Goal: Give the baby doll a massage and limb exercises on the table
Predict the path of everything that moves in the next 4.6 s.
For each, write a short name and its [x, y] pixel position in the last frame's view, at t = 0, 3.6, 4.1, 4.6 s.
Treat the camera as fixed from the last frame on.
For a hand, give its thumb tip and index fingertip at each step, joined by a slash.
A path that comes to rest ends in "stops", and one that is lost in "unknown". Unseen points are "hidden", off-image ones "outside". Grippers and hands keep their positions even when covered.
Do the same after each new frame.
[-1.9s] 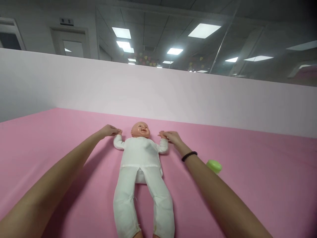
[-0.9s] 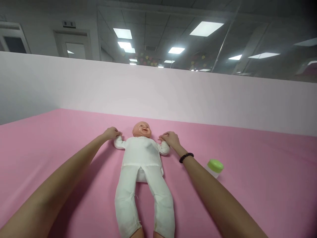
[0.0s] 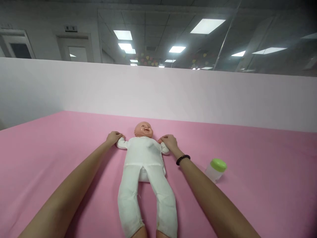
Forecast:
baby doll in white suit: [144, 155] [148, 160] [148, 161] [145, 157]
left hand: [123, 134]/[123, 137] [127, 183]/[124, 174] [137, 160]/[135, 158] [110, 216]/[106, 204]
right hand: [162, 138]/[161, 139] [171, 139]/[173, 135] [155, 150]/[154, 140] [180, 143]/[182, 140]

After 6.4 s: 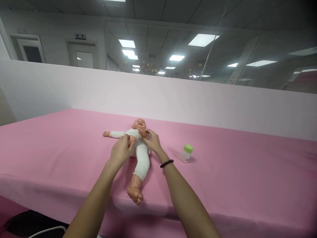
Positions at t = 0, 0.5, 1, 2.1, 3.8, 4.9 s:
left hand: [132, 142]/[129, 142] [113, 182]/[109, 178] [110, 132]/[103, 134] unknown
right hand: [144, 136]/[144, 130] [164, 140]/[165, 143] [133, 193]/[142, 183] [162, 184]/[152, 175] [144, 154]/[136, 151] [155, 175]/[148, 170]

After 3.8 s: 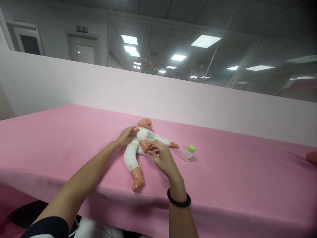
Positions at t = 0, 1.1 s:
right hand: [153, 152]/[145, 149] [164, 172]/[156, 167]

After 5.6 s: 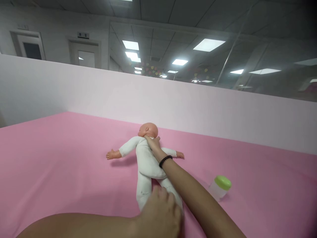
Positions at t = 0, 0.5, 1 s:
left hand: outside/[184, 218] [164, 190]/[151, 158] [144, 142]/[144, 143]
right hand: [145, 136]/[158, 137] [146, 137]/[154, 138] [152, 143]/[150, 143]

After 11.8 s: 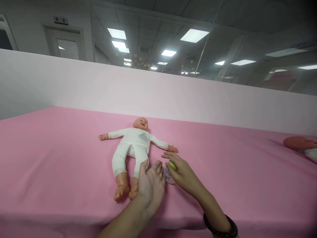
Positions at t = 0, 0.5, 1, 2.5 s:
small clear jar with green lid: [170, 173] [196, 165] stops
left hand: [148, 160]/[160, 160] [140, 155]/[151, 147] unknown
right hand: [166, 164]/[160, 157] [171, 154]/[169, 140] unknown

